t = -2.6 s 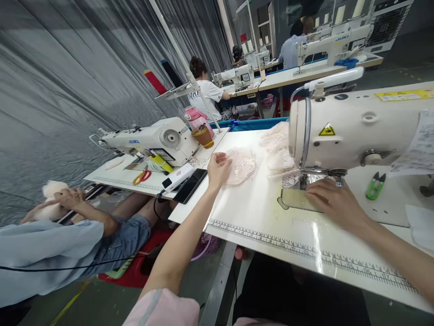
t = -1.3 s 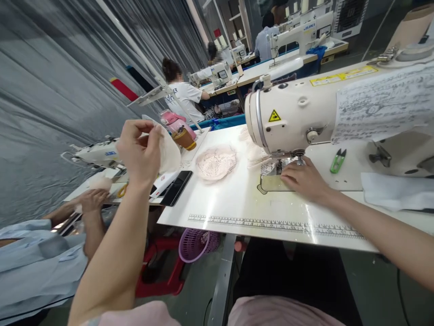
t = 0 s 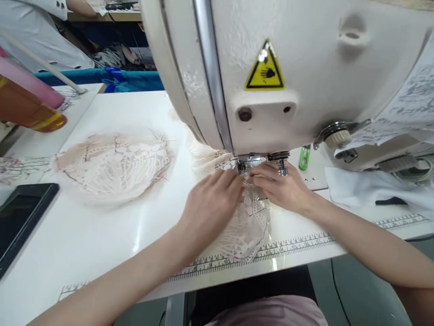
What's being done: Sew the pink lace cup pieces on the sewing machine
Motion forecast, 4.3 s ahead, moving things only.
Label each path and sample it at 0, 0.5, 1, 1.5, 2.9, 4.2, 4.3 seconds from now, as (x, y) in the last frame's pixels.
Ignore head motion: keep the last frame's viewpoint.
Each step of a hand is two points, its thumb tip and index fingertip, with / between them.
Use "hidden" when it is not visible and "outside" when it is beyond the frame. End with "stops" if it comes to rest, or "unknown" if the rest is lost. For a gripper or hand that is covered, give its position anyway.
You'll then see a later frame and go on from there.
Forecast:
pink lace cup piece: (243, 222) (237, 216) (236, 213) (236, 213) (236, 210) (232, 185) (233, 185)
left hand: (242, 186)/(243, 180) (240, 196)/(246, 174) (240, 193)/(245, 173) (240, 193)/(245, 174) (240, 190)/(244, 171) (233, 205)/(226, 190) (242, 214)/(238, 194)
right hand: (261, 178)/(251, 181) (263, 180)/(246, 171) (264, 178)/(248, 169) (263, 179)/(247, 167) (265, 176)/(249, 166) (254, 191)/(253, 191) (255, 191)/(254, 192)

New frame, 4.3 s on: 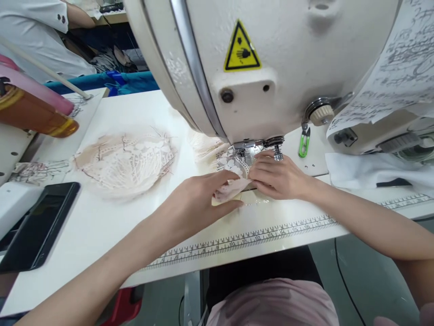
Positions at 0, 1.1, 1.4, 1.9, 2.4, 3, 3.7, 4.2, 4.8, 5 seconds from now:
pink lace cup piece: (233, 174) (230, 174) (230, 173) (233, 170) (233, 168) (227, 167) (225, 164) (222, 163) stops
left hand: (242, 200)/(238, 182) (233, 189)/(238, 189) (230, 186)/(238, 190) (237, 190)/(243, 182) (238, 189)/(243, 181) (238, 186)/(239, 183) (223, 181)/(233, 176) (235, 182)/(240, 165) (236, 178)/(243, 163) (234, 181)/(244, 167)
right hand: (254, 179)/(253, 180) (253, 183)/(250, 187) (250, 184)/(248, 187) (251, 181)/(246, 184) (252, 174)/(248, 179) (248, 178)/(243, 182) (246, 173)/(240, 178) (253, 168)/(244, 173) (254, 164)/(244, 168) (255, 165)/(242, 169)

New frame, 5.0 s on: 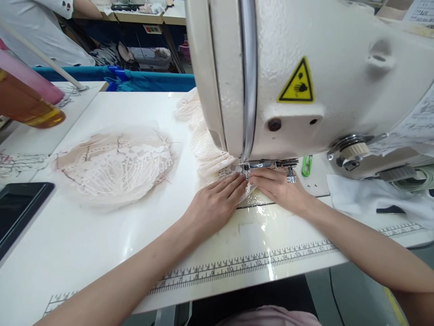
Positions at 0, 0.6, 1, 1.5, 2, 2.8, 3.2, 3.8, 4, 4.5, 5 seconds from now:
pink lace cup piece: (227, 174) (224, 171) (224, 169) (223, 168) (222, 168) (222, 168) (222, 169) (219, 165) stops
left hand: (238, 196)/(250, 183) (233, 193)/(243, 180) (230, 195)/(243, 179) (235, 193)/(243, 177) (239, 192)/(244, 174) (242, 192)/(247, 176) (238, 196)/(249, 184) (235, 193)/(242, 180) (235, 193)/(247, 178) stops
right hand: (260, 181)/(247, 184) (254, 187)/(243, 192) (251, 189)/(243, 195) (254, 188)/(245, 192) (258, 184)/(246, 191) (265, 178)/(256, 176) (264, 177)/(253, 177) (251, 186)/(246, 190) (250, 187)/(244, 192) (251, 188)/(244, 192) (261, 183)/(247, 187)

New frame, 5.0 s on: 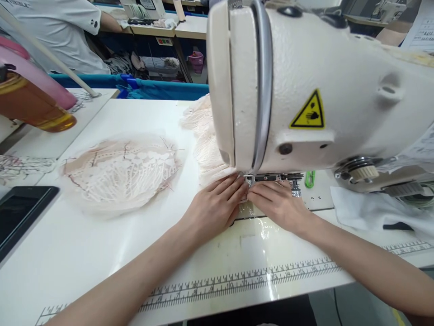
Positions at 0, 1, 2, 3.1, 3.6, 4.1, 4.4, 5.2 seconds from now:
pink lace cup piece: (221, 173) (222, 173) (221, 174) (216, 170) (225, 165) (230, 171) stops
pink lace cup piece: (121, 174) (121, 174) (121, 174) (121, 174) (121, 174) (209, 206) (242, 241) (235, 218)
left hand: (240, 201)/(250, 186) (243, 198)/(250, 184) (245, 199)/(246, 183) (243, 186)/(240, 178) (202, 159)/(208, 148) (209, 225)/(218, 216) (250, 252)/(255, 230) (246, 207)/(251, 188)
right hand: (265, 194)/(251, 198) (266, 185)/(250, 187) (250, 203)/(248, 189) (262, 184)/(263, 183) (266, 185)/(266, 186) unknown

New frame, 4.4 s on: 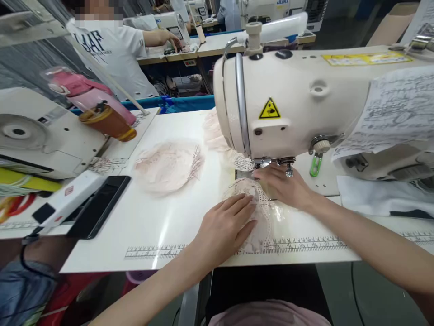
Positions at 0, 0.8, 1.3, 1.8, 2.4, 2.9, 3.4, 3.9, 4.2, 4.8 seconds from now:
pink lace cup piece: (248, 213) (244, 198) (240, 195) (240, 193) (240, 193) (241, 187) (242, 178) stops
left hand: (254, 220)/(259, 206) (252, 189)/(257, 175) (251, 186)/(256, 173) (251, 186)/(257, 175) (250, 183)/(258, 172) (226, 208)/(236, 200) (237, 178)/(246, 184) (245, 188)/(258, 176) (245, 190)/(257, 175) (249, 190)/(258, 175)
right hand: (271, 178)/(254, 176) (274, 177)/(262, 181) (273, 178)/(260, 178) (272, 177)/(264, 180) (273, 177)/(263, 179) (271, 183)/(259, 184) (267, 181)/(258, 183) (265, 183)/(256, 188) (265, 183)/(255, 188) (269, 179)/(263, 185)

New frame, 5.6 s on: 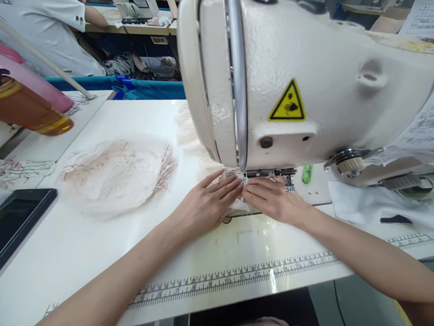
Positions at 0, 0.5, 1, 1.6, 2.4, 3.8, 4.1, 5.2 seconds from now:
left hand: (230, 201)/(245, 189) (237, 202)/(244, 185) (237, 201)/(243, 184) (237, 198)/(244, 183) (236, 198)/(241, 194) (237, 210)/(238, 205) (234, 210)/(245, 186) (239, 207)/(245, 184)
right hand: (256, 194)/(243, 197) (257, 193)/(245, 196) (258, 192)/(245, 194) (263, 186)/(252, 185) (261, 188)/(249, 192) (245, 211)/(243, 216) (244, 212)/(240, 215) (254, 201)/(250, 208)

